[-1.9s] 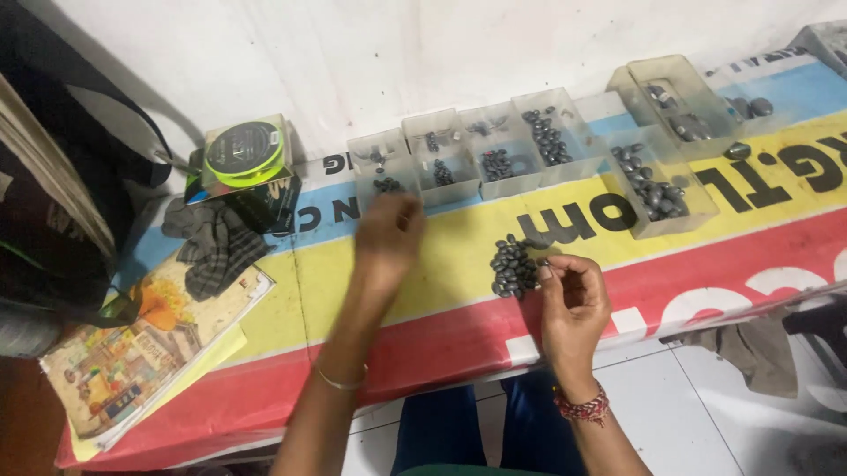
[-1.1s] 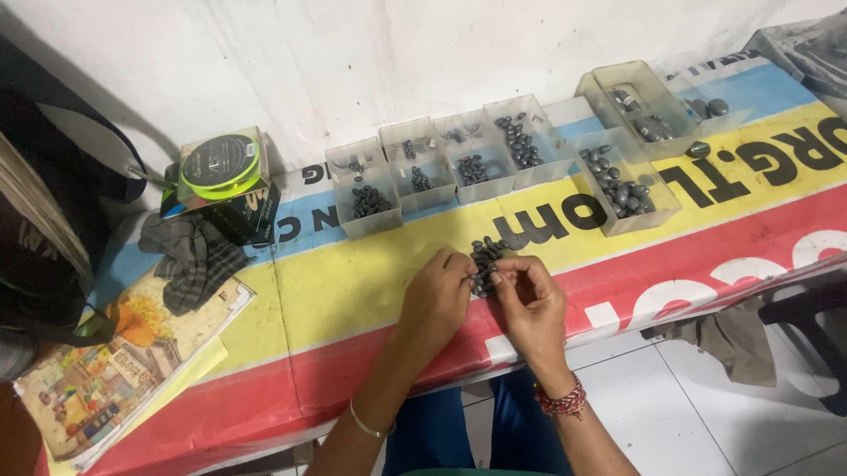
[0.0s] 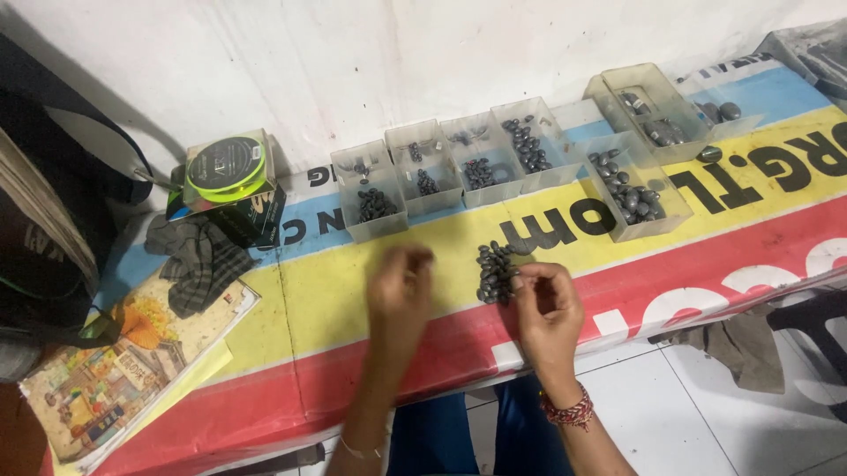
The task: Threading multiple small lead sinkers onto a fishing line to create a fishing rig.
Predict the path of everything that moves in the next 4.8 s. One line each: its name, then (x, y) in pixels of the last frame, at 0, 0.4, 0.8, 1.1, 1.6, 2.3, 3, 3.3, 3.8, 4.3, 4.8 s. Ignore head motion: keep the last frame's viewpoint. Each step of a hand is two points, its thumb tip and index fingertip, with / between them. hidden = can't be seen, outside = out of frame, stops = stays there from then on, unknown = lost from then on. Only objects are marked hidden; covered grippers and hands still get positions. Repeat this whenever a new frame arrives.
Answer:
small oval lead sinker: (515, 274) (523, 269) (516, 268) (501, 277) (489, 289) (495, 286) (519, 271) (514, 272) (490, 289) (488, 289) (520, 270)
small oval lead sinker: hidden hidden hidden (485, 259) (482, 290) (470, 282) hidden hidden hidden hidden hidden
small oval lead sinker: hidden hidden hidden hidden hidden hidden hidden (477, 253) (482, 290) (481, 289) hidden
left hand: (426, 267)/(431, 261) (408, 219)/(410, 213) (477, 255)/(483, 250) (481, 260)/(489, 253) (479, 294)/(483, 275) (465, 286)/(468, 275) (484, 251)/(491, 237) (472, 255)/(483, 242) (480, 296)/(483, 281) (479, 294)/(480, 282) (382, 210)/(382, 201)
right hand: (514, 279)/(518, 270) (524, 273)/(531, 263) (516, 272)/(520, 259) (498, 282)/(501, 270) (483, 293)/(486, 285) (493, 289)/(495, 280) (521, 274)/(526, 263) (515, 276)/(518, 264) (483, 294)/(484, 283) (479, 294)/(483, 286) (518, 272)/(525, 262)

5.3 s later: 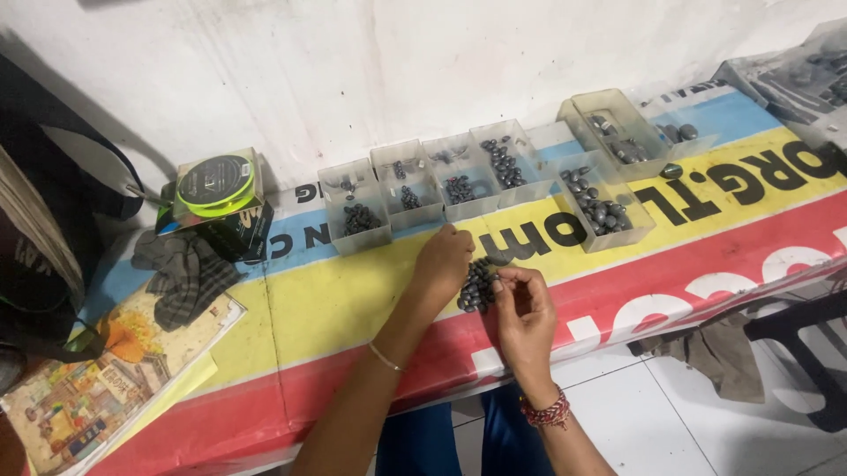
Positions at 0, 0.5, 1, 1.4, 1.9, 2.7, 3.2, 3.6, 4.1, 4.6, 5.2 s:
small oval lead sinker: (495, 278) (467, 298) (467, 301) (467, 302) (487, 290) (495, 279) (468, 302) (462, 306) (475, 298) (508, 280) (477, 295)
small oval lead sinker: hidden hidden hidden hidden hidden (460, 278) (461, 306) (457, 308) (441, 295) hidden hidden
left hand: (471, 252)/(469, 249) (457, 305)/(461, 296) (458, 310)/(460, 295) (459, 312)/(460, 299) (401, 260)/(405, 258) (451, 280)/(458, 274) (462, 314)/(456, 304) (459, 315)/(451, 305) (443, 304)/(437, 296) (391, 243)/(390, 237) (459, 317)/(459, 307)
right hand: (494, 278)/(500, 267) (461, 304)/(464, 294) (461, 305)/(462, 297) (461, 306)/(463, 300) (488, 293)/(491, 285) (495, 284)/(501, 268) (462, 307)/(462, 297) (459, 309)/(457, 302) (471, 304)/(471, 297) (511, 282)/(517, 274) (474, 299)/(477, 289)

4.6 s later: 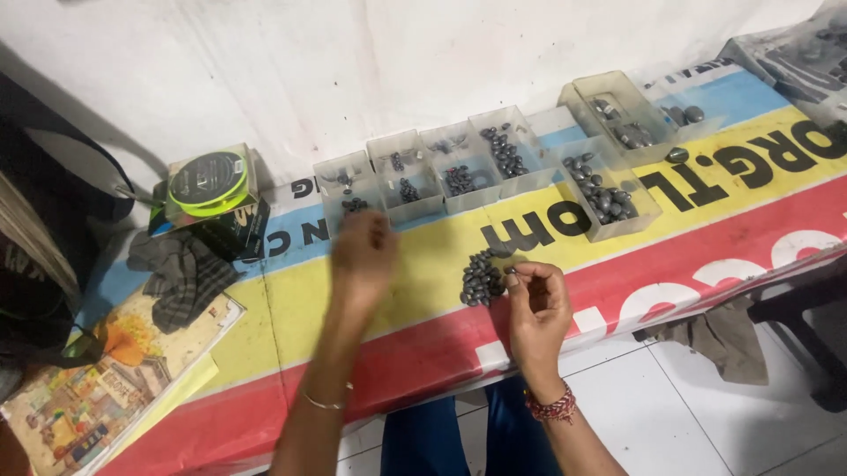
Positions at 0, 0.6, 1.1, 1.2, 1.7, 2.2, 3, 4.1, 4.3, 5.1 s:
small oval lead sinker: (510, 271) (478, 288) (459, 303) (460, 303) (458, 303) (474, 286) (499, 277) (471, 292) (480, 285) (499, 274)
left hand: (389, 236)/(388, 230) (461, 310)/(460, 300) (455, 311)/(454, 302) (452, 311)/(454, 300) (447, 311)/(451, 290) (408, 277)/(402, 258) (467, 299)/(471, 294) (461, 291)/(463, 283) (399, 249)/(405, 247) (459, 273)/(474, 263)
right hand: (513, 273)/(519, 265) (476, 291)/(479, 281) (462, 307)/(459, 297) (463, 307)/(459, 300) (460, 310)/(456, 302) (480, 295)/(477, 285) (503, 283)/(506, 276) (474, 298)/(471, 287) (486, 289)/(483, 280) (503, 280)/(505, 271)

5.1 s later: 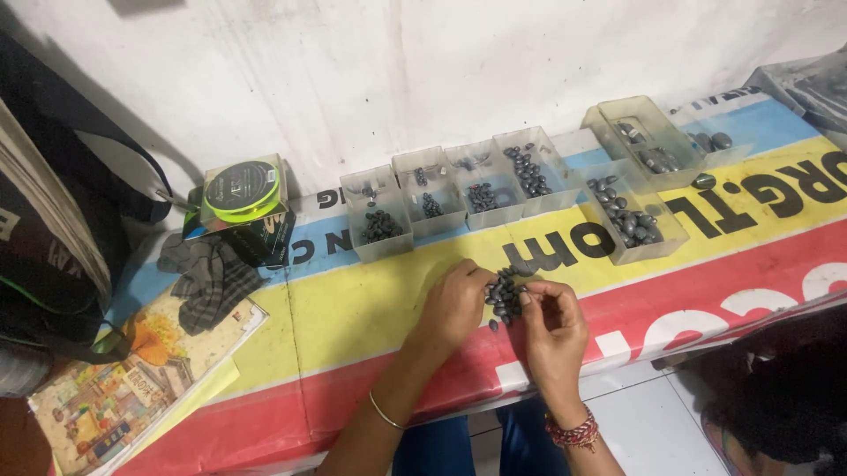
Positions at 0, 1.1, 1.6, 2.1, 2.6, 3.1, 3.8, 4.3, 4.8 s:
small oval lead sinker: (521, 290) (493, 310) (494, 309) (499, 308) (493, 312) (493, 312) (494, 311) (502, 299) (533, 286)
small oval lead sinker: (488, 287) (485, 311) (486, 311) (490, 313) (486, 315) (485, 314) (480, 314) hidden hidden
left hand: (480, 287)/(494, 278) (483, 317)/(487, 305) (481, 316)/(485, 306) (483, 319)/(488, 310) (479, 319)/(486, 308) (481, 319)/(484, 307) (471, 320)/(479, 311) (373, 224)/(377, 218) (493, 293)/(498, 281)
right hand: (526, 296)/(528, 287) (498, 316)/(492, 306) (500, 316)/(496, 304) (502, 316)/(500, 303) (497, 318)/(493, 307) (496, 318)/(492, 307) (500, 317)/(495, 305) (503, 306)/(505, 294) (535, 291)/(542, 277)

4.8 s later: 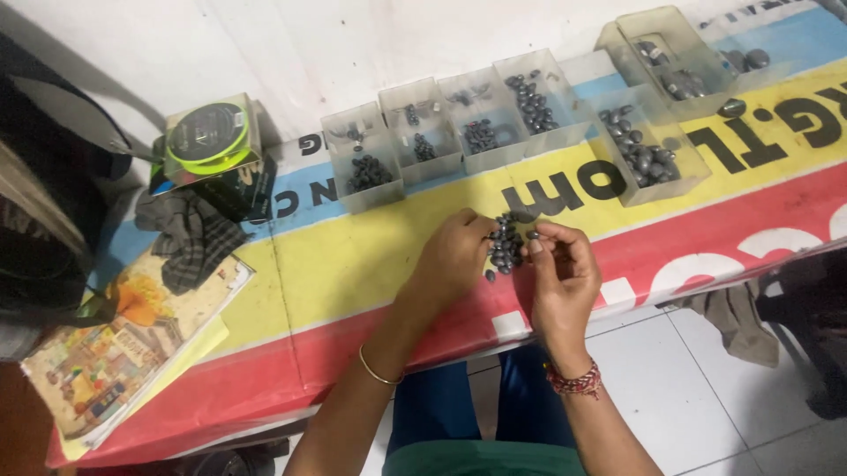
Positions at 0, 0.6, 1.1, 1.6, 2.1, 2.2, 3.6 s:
small oval lead sinker: (532, 235) (502, 248) (494, 253) (491, 257) (514, 241) (516, 241) (486, 262)
small oval lead sinker: hidden hidden hidden hidden (459, 239) (459, 239) (481, 263)
left hand: (491, 243)/(496, 230) (477, 251)/(484, 232) (483, 260)/(481, 230) (483, 262)/(489, 243) (370, 170)/(375, 156) (413, 197)/(417, 181) (479, 267)/(476, 255)
right hand: (534, 240)/(542, 226) (498, 252)/(499, 239) (488, 259)/(491, 248) (487, 260)/(490, 252) (513, 243)/(519, 232) (515, 243)/(521, 232) (484, 266)/(487, 258)

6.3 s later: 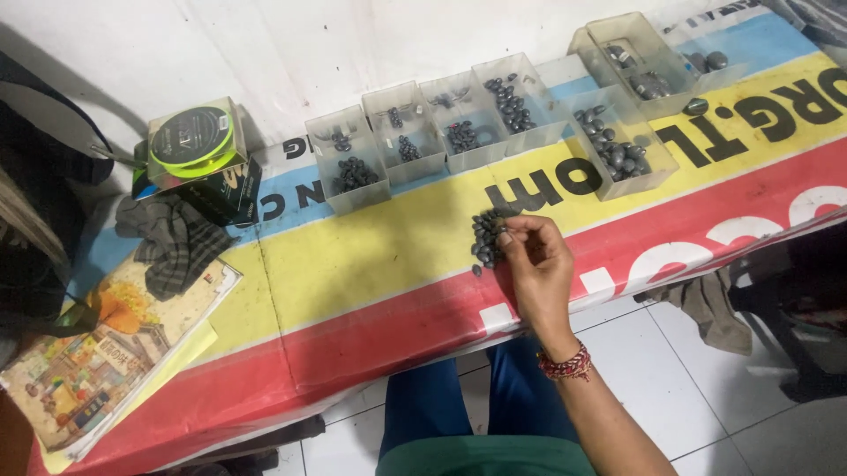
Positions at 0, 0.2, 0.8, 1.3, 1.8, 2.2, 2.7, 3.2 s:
small oval lead sinker: (502, 229) (494, 227) (492, 248) (483, 269) (485, 271) (482, 272) (480, 272) (518, 235)
right hand: (504, 234)/(509, 220) (497, 233)/(494, 220) (490, 253)/(488, 243) (480, 271)/(478, 263) (482, 274)/(482, 269) (482, 275)/(483, 269) (477, 275)/(478, 269) (519, 238)/(524, 229)

